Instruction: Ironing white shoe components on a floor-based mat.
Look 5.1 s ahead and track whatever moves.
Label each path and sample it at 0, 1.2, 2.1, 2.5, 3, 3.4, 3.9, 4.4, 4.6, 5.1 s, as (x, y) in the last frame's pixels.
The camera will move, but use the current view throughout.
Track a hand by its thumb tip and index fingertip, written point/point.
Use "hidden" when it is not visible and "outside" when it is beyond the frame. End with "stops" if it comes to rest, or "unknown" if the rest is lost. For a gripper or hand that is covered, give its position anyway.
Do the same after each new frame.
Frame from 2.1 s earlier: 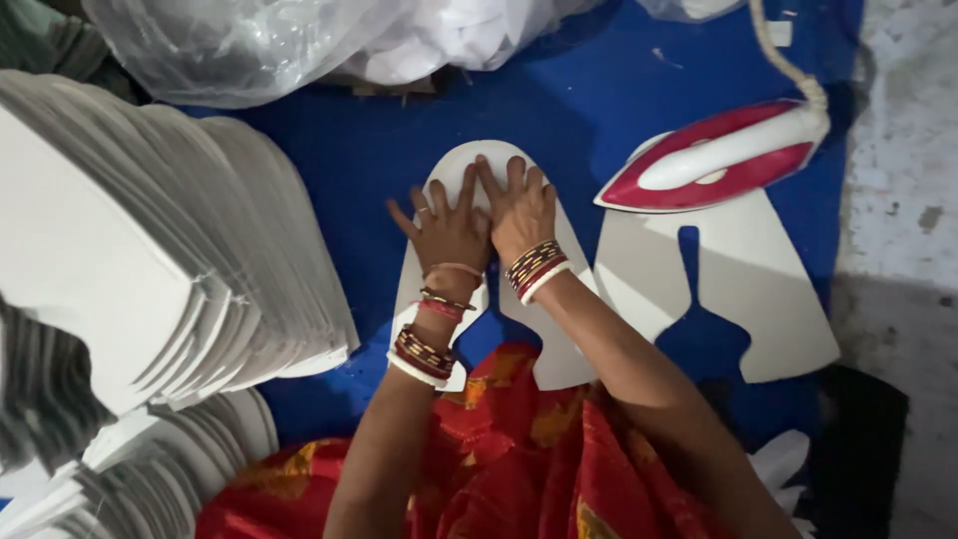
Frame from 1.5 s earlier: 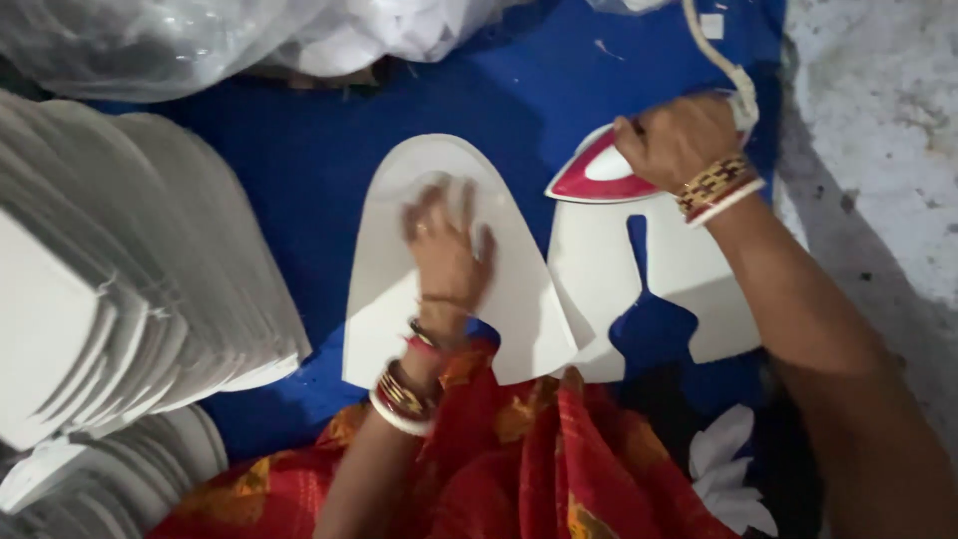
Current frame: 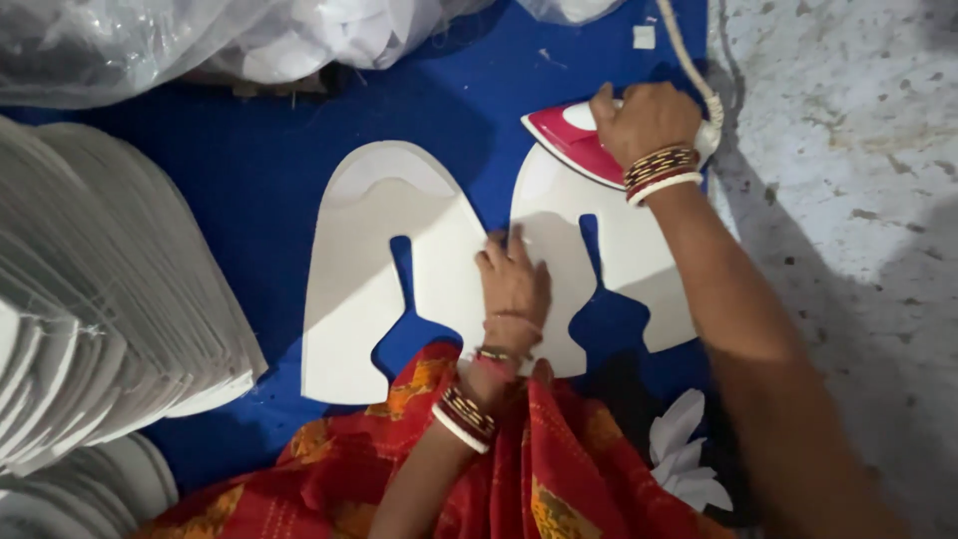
red and white electric iron: (606, 142) (586, 153) (571, 168) (469, 149) (391, 184) (417, 187) stops
white U-shaped shoe upper: (606, 240) (606, 240) (606, 240) (606, 240) (606, 240) (603, 253) (630, 208) hidden outside outside
left hand: (540, 268)/(515, 230) (514, 243)/(502, 236) (514, 245)/(502, 239) (498, 306)/(503, 288) (437, 338)/(442, 325) (383, 405)/(382, 387) (324, 386)/(323, 372) outside/(158, 519) outside outside
right hand: (606, 86)/(629, 109) (577, 108)/(603, 123) (559, 131)/(583, 141) (444, 95)/(485, 122) (340, 152)/(385, 162) (554, 198)/(563, 171) (712, 207)/(752, 200) unknown

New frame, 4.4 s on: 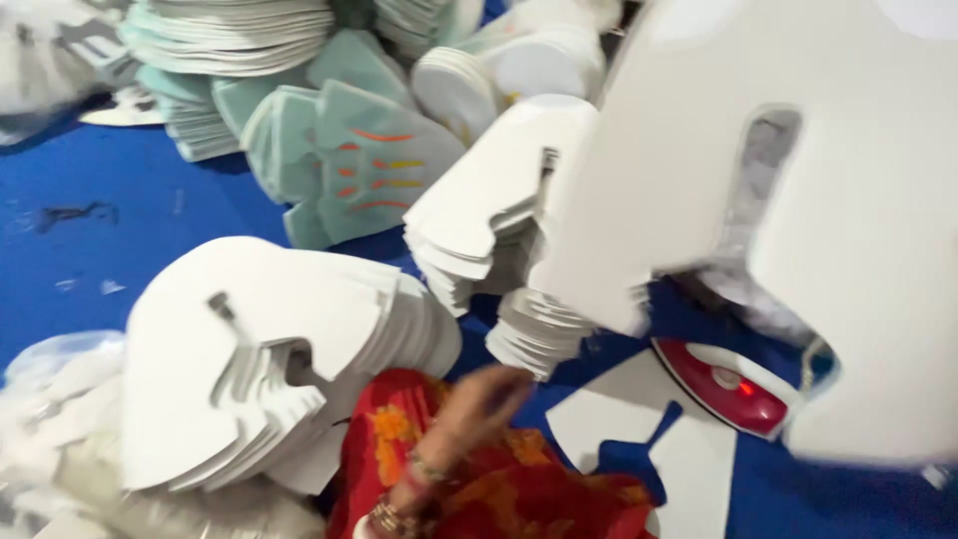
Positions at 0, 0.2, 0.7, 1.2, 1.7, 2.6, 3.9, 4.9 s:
white U-shaped shoe upper: (793, 195) (577, 148) (537, 189) (522, 237) stops
white U-shaped shoe upper: (239, 329) (239, 329) (239, 329) (227, 335) (237, 381) outside outside outside
curved white toe reinforcement strip: hidden hidden hidden hidden hidden hidden outside (830, 489)
left hand: (524, 395)/(528, 379) (378, 350)/(358, 320) (321, 396)/(266, 345) (226, 401)/(129, 407) (316, 431)/(109, 464) (689, 538)/(700, 524) outside (786, 484)/(796, 463)
right hand: (875, 194)/(889, 190) (686, 169)/(694, 163) (618, 216)/(627, 200) (649, 328)/(660, 306) (624, 411)/(613, 397) outside outside (859, 525)/(863, 526)

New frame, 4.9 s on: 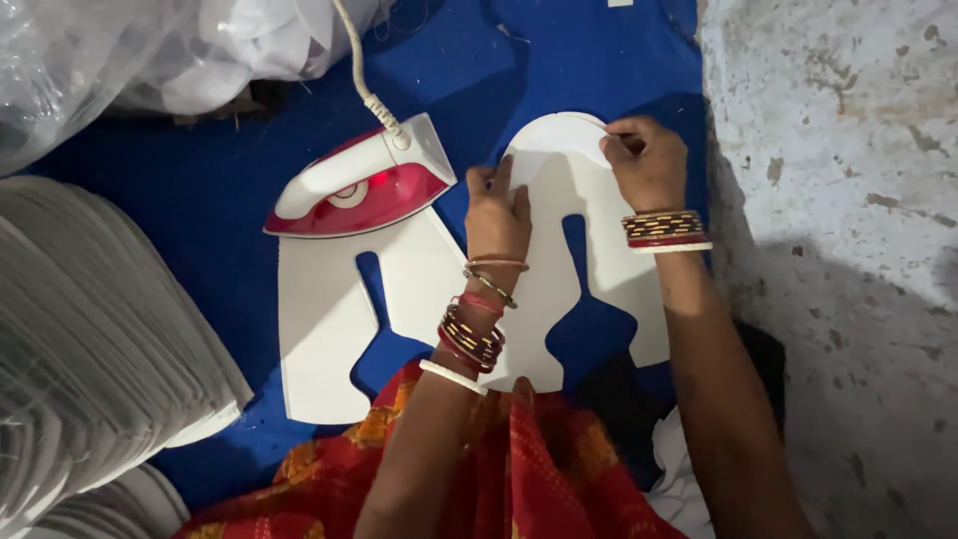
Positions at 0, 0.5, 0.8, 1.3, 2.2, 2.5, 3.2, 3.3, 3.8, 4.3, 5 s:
red and white electric iron: (364, 181) (364, 181) (364, 181) (364, 181) (360, 185) (359, 193) (285, 233) (283, 237) (305, 204) (299, 236) (365, 199)
left hand: (521, 188)/(510, 156) (523, 187)/(507, 152) (523, 190)/(502, 152) (388, 345)/(369, 309) (372, 343)/(324, 305) stops
right hand: (605, 139)/(610, 131) (600, 144)/(606, 126) (602, 147)/(608, 126) (498, 140)/(494, 117) (323, 187)/(383, 148) (317, 193)/(375, 158) (249, 240)/(287, 194) (247, 247)/(286, 201) (264, 202)/(311, 164) (263, 242)/(298, 198) (316, 195)/(373, 156)

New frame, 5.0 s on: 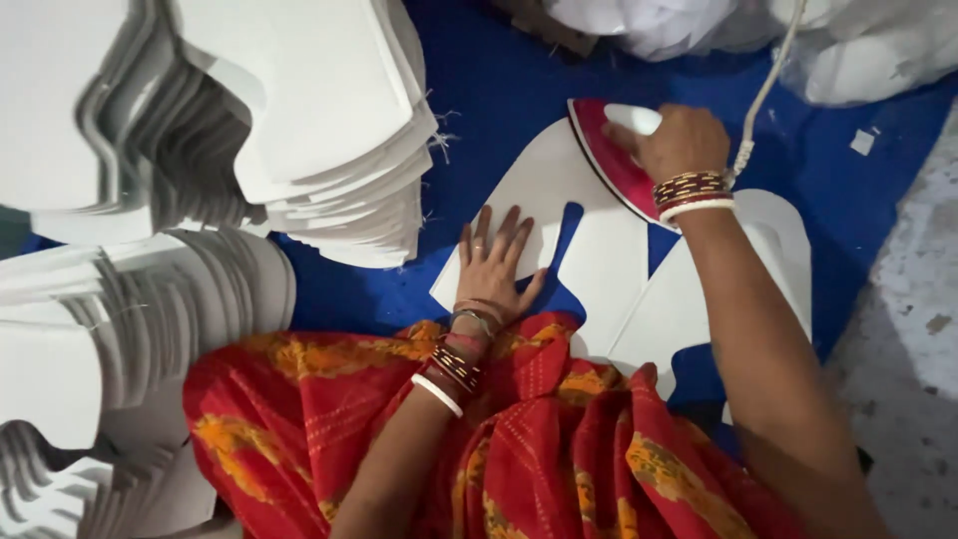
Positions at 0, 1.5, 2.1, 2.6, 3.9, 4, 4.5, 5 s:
red and white electric iron: (636, 154) (591, 161) (645, 193) (794, 225) hidden hidden hidden (805, 234)
white U-shaped shoe upper: (566, 232) (566, 232) (566, 232) (566, 232) outside outside stops
white U-shaped shoe upper: (42, 374) (42, 374) (42, 374) (42, 374) (42, 374) (42, 374) (29, 390) (355, 294)
left hand: (545, 270)/(530, 217) (545, 271)/(531, 216) (551, 274)/(540, 221) (550, 272)/(539, 219) outside outside (141, 335)/(5, 308) unknown
right hand: (602, 128)/(657, 128) (558, 153)/(606, 140) (644, 163)/(674, 169) (835, 186)/(833, 207) unknown

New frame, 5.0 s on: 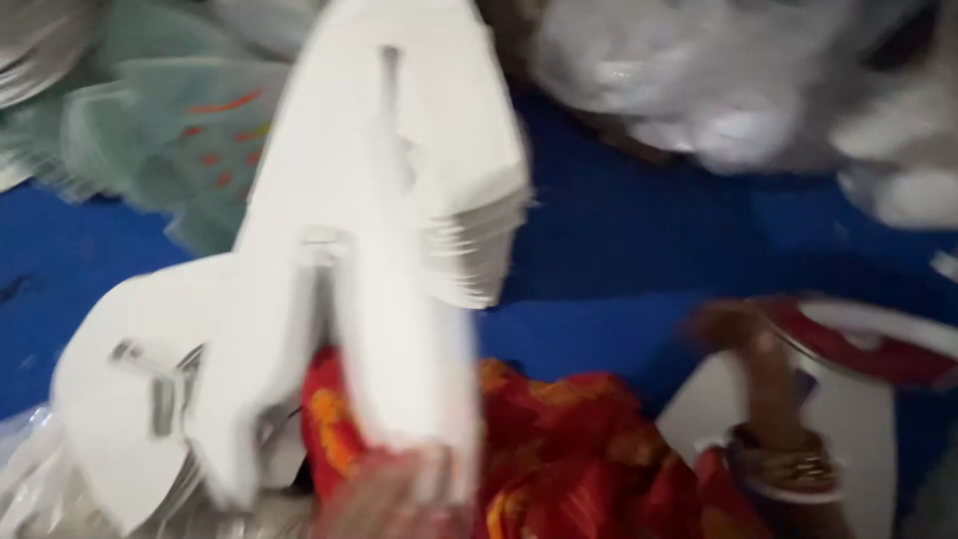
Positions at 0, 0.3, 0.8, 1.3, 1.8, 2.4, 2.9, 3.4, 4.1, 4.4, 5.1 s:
white U-shaped shoe upper: (439, 328) (609, 308) (629, 302) (620, 295) (638, 302) stops
curved white toe reinforcement strip: hidden hidden hidden hidden outside outside (713, 302) (668, 238) (667, 222) (668, 222) (675, 224)
right hand: (769, 336)/(737, 313) (681, 358)/(681, 333) (718, 371)/(740, 353) outside outside outside (763, 344)/(767, 312) (693, 271)/(702, 264) (696, 249)/(697, 228) (695, 251)/(696, 229) (704, 258)/(720, 238)

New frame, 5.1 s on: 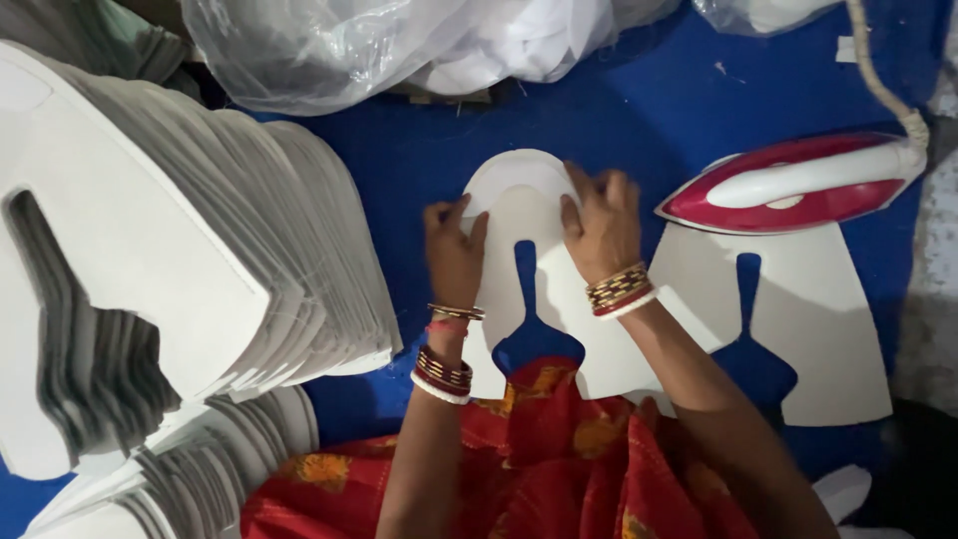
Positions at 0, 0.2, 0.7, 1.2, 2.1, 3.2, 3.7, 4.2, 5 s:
red and white electric iron: (793, 183) (793, 183) (765, 193) (770, 163) (803, 145) (761, 160) (768, 153) (751, 148) (722, 182)
left hand: (485, 216)/(470, 195) (486, 217)/(470, 196) (513, 233)/(491, 203) (697, 369)/(712, 308) (656, 259)/(641, 256) (676, 292)/(659, 246) stops
right hand: (568, 197)/(573, 166) (664, 184)/(677, 156) (799, 165)/(826, 156) (767, 124)/(822, 127) (813, 83)/(853, 99) (770, 116)/(799, 130) (790, 104)/(814, 118) (770, 99)/(791, 118) (724, 151)/(744, 164)

